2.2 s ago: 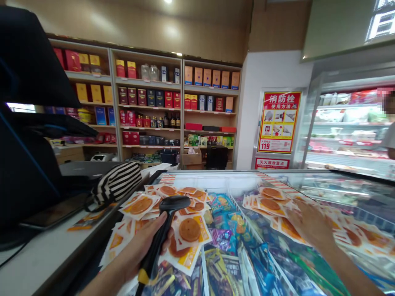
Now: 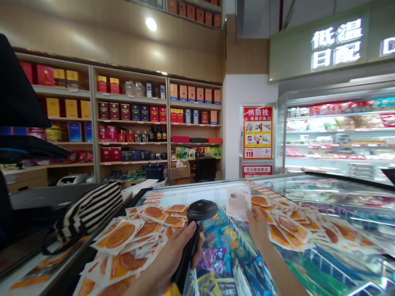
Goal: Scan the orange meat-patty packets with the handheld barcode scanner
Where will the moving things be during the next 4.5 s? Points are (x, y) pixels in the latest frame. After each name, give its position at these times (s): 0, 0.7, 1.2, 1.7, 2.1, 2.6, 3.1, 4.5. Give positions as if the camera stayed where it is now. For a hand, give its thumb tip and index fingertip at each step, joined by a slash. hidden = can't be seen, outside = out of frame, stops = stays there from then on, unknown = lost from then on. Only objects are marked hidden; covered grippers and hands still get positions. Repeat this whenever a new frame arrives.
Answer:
black and yellow barcode scanner: (193, 237) (168, 238) (143, 247) (145, 249) (158, 253) (175, 259) (180, 259) (218, 234)
orange meat-patty packet: (238, 202) (290, 223) hidden hidden hidden hidden hidden hidden
orange meat-patty packet: (165, 277) (165, 277) (165, 277) (198, 249) (209, 244) (237, 219) (238, 217) (281, 217)
left hand: (196, 221)/(204, 231) (172, 219)/(177, 230) (148, 231)/(154, 246) (150, 231)/(157, 242) (163, 233)/(167, 252) (178, 238)/(184, 262) (182, 241)/(190, 258) (221, 218)/(224, 234)
right hand: (248, 211)/(246, 210) (296, 216)/(290, 219) (185, 282)/(179, 257) (199, 260)/(195, 255) (210, 258)/(209, 234) (249, 215)/(247, 216) (251, 216)/(248, 217) (273, 211)/(269, 210)

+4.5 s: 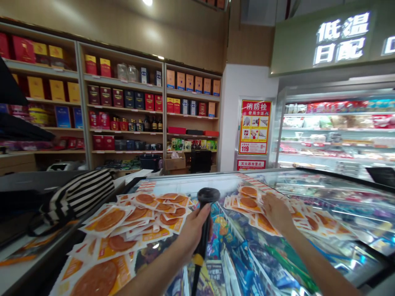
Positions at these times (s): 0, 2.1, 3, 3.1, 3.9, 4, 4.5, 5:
black and yellow barcode scanner: (205, 220) (251, 213) (262, 215) (251, 218) (243, 229) (244, 230) (239, 230) (236, 232)
orange meat-patty packet: hidden hidden hidden (177, 202) (184, 202) (185, 202) (184, 191) (185, 187)
left hand: (209, 205)/(212, 220) (197, 191)/(199, 188) (200, 205)/(196, 192) (191, 207)/(183, 196) (190, 205)/(194, 205) (192, 206)/(194, 208) (178, 187)/(180, 187) (177, 183)/(180, 182)
right hand: (260, 201)/(257, 200) (249, 200)/(243, 202) (258, 203)/(253, 206) (248, 205)/(243, 210) (240, 214)/(232, 216) (240, 214)/(232, 216) (237, 213)/(226, 215) (233, 214)/(225, 225)

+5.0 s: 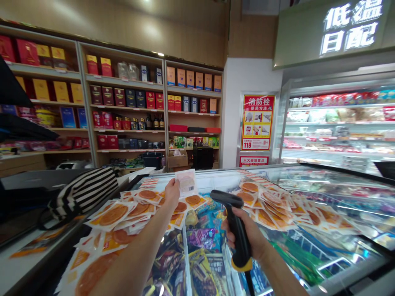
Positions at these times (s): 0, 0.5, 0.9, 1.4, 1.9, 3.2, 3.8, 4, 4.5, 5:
black and yellow barcode scanner: (235, 225) (282, 207) (305, 208) (279, 216) (237, 224) (321, 221) (286, 226) (268, 229) (244, 232) (245, 229)
orange meat-patty packet: (186, 183) (222, 178) (252, 195) hidden hidden hidden hidden hidden hidden hidden
orange meat-patty packet: (193, 201) (193, 201) (193, 201) (194, 198) (196, 190) (256, 190) hidden hidden hidden hidden
orange meat-patty packet: hidden hidden hidden hidden hidden hidden hidden (178, 206) (194, 193) (204, 195)
left hand: (178, 179)/(180, 178) (215, 176)/(218, 173) (256, 201)/(264, 201) (206, 203)/(200, 198) (190, 188)/(193, 186) (261, 196)/(266, 192) (201, 207)/(198, 194) (187, 211)/(185, 208) (187, 183)/(191, 186) (198, 187)/(201, 189)
right hand: (232, 209)/(224, 219) (276, 194)/(273, 201) (299, 195)/(292, 198) (274, 201)/(267, 204) (233, 207)/(226, 211) (315, 206)/(309, 209) (279, 211)/(276, 220) (262, 214)/(257, 216) (240, 213)/(232, 218) (241, 211)/(234, 217)

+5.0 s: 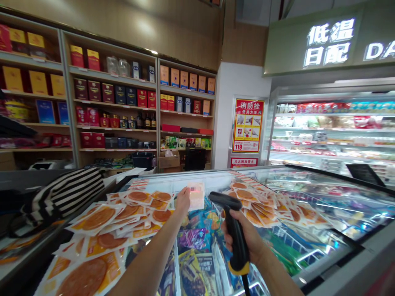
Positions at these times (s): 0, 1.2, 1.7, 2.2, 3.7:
black and yellow barcode scanner: (233, 228) (310, 217) (267, 221) (240, 227) (254, 216)
orange meat-patty packet: (195, 196) (245, 189) hidden hidden hidden
orange meat-patty packet: (162, 216) (162, 216) (162, 216) (165, 218) (202, 179)
left hand: (190, 188)/(193, 190) (256, 192)/(260, 192) (200, 205)/(198, 196) (179, 224)/(181, 218) (197, 178)/(201, 175)
right hand: (231, 210)/(224, 217) (305, 203)/(299, 206) (262, 208)/(257, 213) (236, 213)/(230, 217) (251, 201)/(245, 207)

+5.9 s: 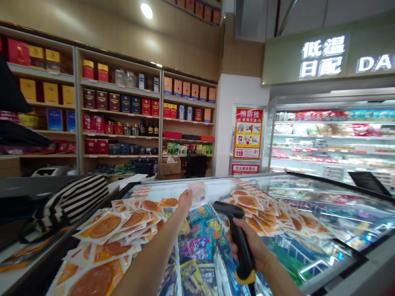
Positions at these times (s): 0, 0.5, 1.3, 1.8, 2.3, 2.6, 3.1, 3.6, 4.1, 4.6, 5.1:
black and yellow barcode scanner: (238, 237) (266, 224) (312, 235) (251, 229) (241, 229) (244, 231) (245, 228) (279, 222) (299, 227) (265, 229) (238, 230)
orange meat-patty packet: (197, 193) (208, 184) (249, 200) (249, 200) (249, 200) (249, 200) (249, 200) (249, 200) (249, 200) hidden hidden
orange meat-patty packet: (169, 202) (169, 202) (169, 202) (171, 202) (184, 208) (192, 200) (205, 195) (214, 192) (213, 198) (213, 206) (213, 206)
left hand: (192, 189)/(194, 190) (204, 184)/(208, 184) (237, 202)/(235, 191) (173, 207)/(175, 203) (192, 216)/(187, 210) (190, 201)/(193, 200) (204, 193)/(205, 193) (212, 193)/(213, 190) (211, 205)/(213, 201) (188, 212)/(186, 198) (123, 237)/(118, 221)
right hand: (234, 219)/(227, 227) (262, 209)/(257, 216) (304, 219)/(298, 224) (247, 215)/(242, 221) (237, 214)/(232, 221) (240, 215)/(234, 221) (241, 212)/(235, 220) (274, 207)/(270, 215) (293, 213)/(289, 220) (259, 215)/(256, 222) (234, 216)/(230, 224)

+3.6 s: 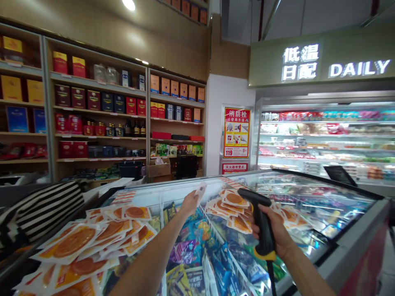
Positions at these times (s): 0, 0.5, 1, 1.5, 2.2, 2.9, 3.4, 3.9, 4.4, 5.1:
black and yellow barcode scanner: (261, 220) (280, 223) (248, 229) (222, 232) (228, 238) (231, 243) (254, 229) (263, 231) (227, 241) (222, 240)
orange meat-patty packet: (200, 194) (200, 200) (201, 207) stops
orange meat-patty packet: hidden hidden hidden (76, 254) (147, 226) (196, 207) (191, 197) (208, 202) hidden hidden
orange meat-patty packet: hidden hidden hidden hidden hidden hidden hidden hidden (132, 221) (155, 200)
left hand: (199, 195)/(201, 192) (198, 208)/(200, 203) (173, 217)/(172, 202) (97, 252)/(91, 234) unknown
right hand: (257, 206)/(253, 214) (274, 210)/(271, 218) (243, 215)/(239, 223) (219, 219)/(214, 227) (223, 221)/(217, 226) (228, 224)/(220, 232) (250, 214)/(245, 219) (259, 216)/(255, 227) (222, 225)/(218, 233) (218, 223)/(211, 229)

